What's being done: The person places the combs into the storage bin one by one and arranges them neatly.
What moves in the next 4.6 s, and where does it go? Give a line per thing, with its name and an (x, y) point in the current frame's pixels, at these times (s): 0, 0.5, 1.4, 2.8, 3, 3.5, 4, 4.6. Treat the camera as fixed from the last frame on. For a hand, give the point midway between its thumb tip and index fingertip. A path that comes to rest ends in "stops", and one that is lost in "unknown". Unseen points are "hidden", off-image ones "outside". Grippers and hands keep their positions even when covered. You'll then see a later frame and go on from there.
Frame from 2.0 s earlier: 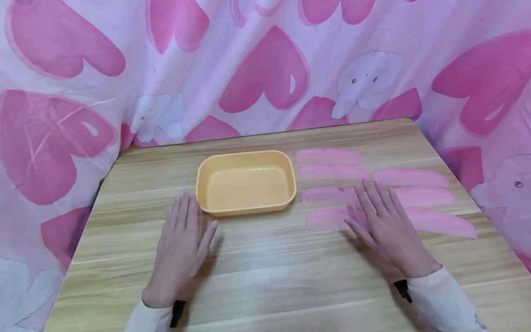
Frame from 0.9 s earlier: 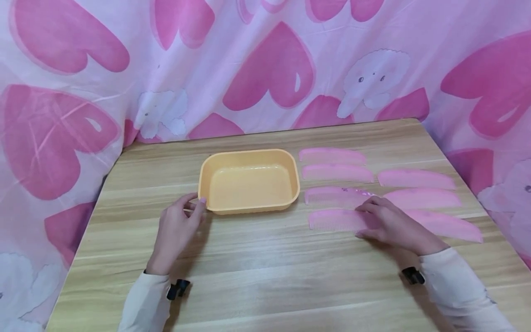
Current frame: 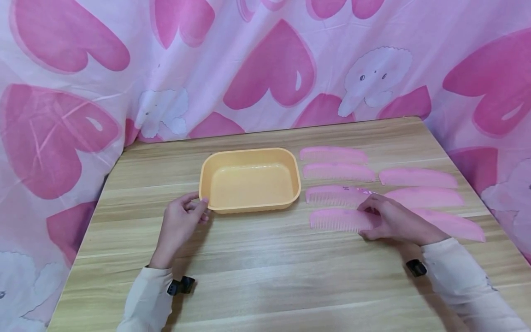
pink plastic comb: (346, 219) (350, 205) (286, 167) (249, 188) (249, 189) stops
right hand: (362, 225) (367, 212) (304, 170) (261, 189) (261, 190) (266, 178) (310, 164) (350, 183)

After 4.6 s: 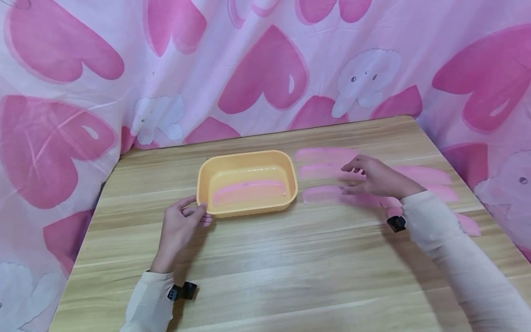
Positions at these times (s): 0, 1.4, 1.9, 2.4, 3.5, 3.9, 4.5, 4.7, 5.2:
pink comb with printed pattern: (338, 195) (336, 194) (337, 180) (323, 163) (254, 172) (248, 179) (248, 189) stops
right hand: (344, 182) (352, 199) (357, 184) (342, 166) (273, 173) (263, 180) (261, 188) stops

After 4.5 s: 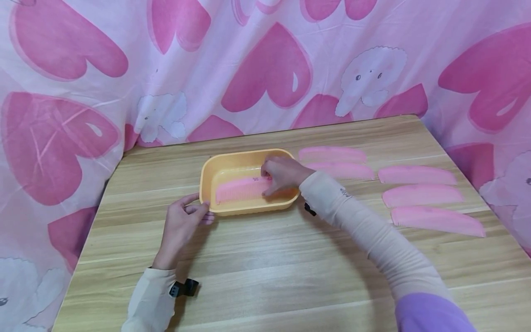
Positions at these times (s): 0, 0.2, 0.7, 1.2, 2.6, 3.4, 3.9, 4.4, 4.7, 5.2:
pink plastic comb: (341, 171) (341, 171) (341, 171) hidden (339, 170) (338, 172) (338, 174) (336, 161) (328, 156) (295, 154)
right hand: (264, 187) (264, 189) (264, 186) (293, 168) (355, 171) (354, 176) (354, 177) (355, 166) (348, 160) (318, 159)

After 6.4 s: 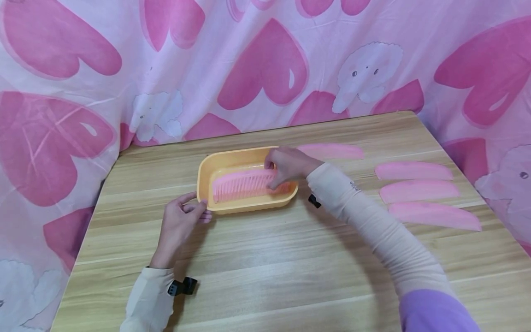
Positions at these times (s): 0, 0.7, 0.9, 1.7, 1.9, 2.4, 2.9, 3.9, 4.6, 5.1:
pink plastic comb: (330, 150) (330, 150) (330, 150) (330, 150) (330, 150) (328, 148) (328, 149) (325, 155) (318, 142) (288, 146)
right hand: (268, 181) (269, 186) (266, 183) (315, 154) (330, 155) (339, 153) (339, 154) (341, 159) (336, 148) (311, 150)

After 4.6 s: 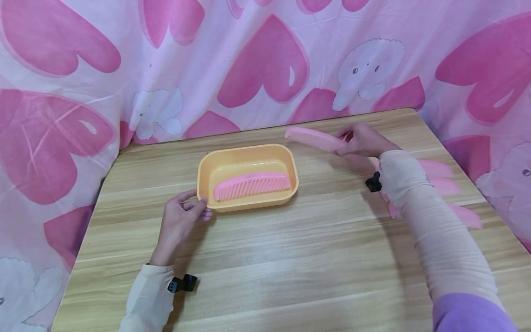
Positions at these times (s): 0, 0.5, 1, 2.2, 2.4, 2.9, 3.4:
pink plastic comb: (319, 140) (289, 144) (259, 161) (250, 182) stops
right hand: (336, 146) (311, 148) (280, 161) (266, 181) (265, 181) (288, 165) (354, 169)

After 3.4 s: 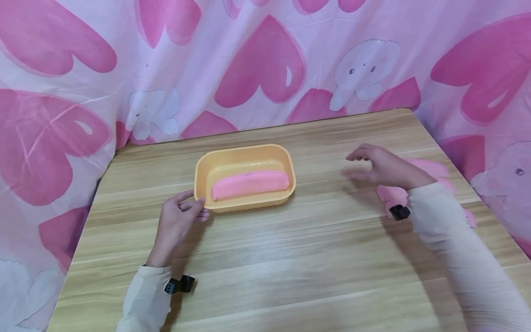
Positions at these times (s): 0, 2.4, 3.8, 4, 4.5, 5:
pink plastic comb: (467, 218) hidden (282, 156) (267, 160) (245, 171) (247, 180)

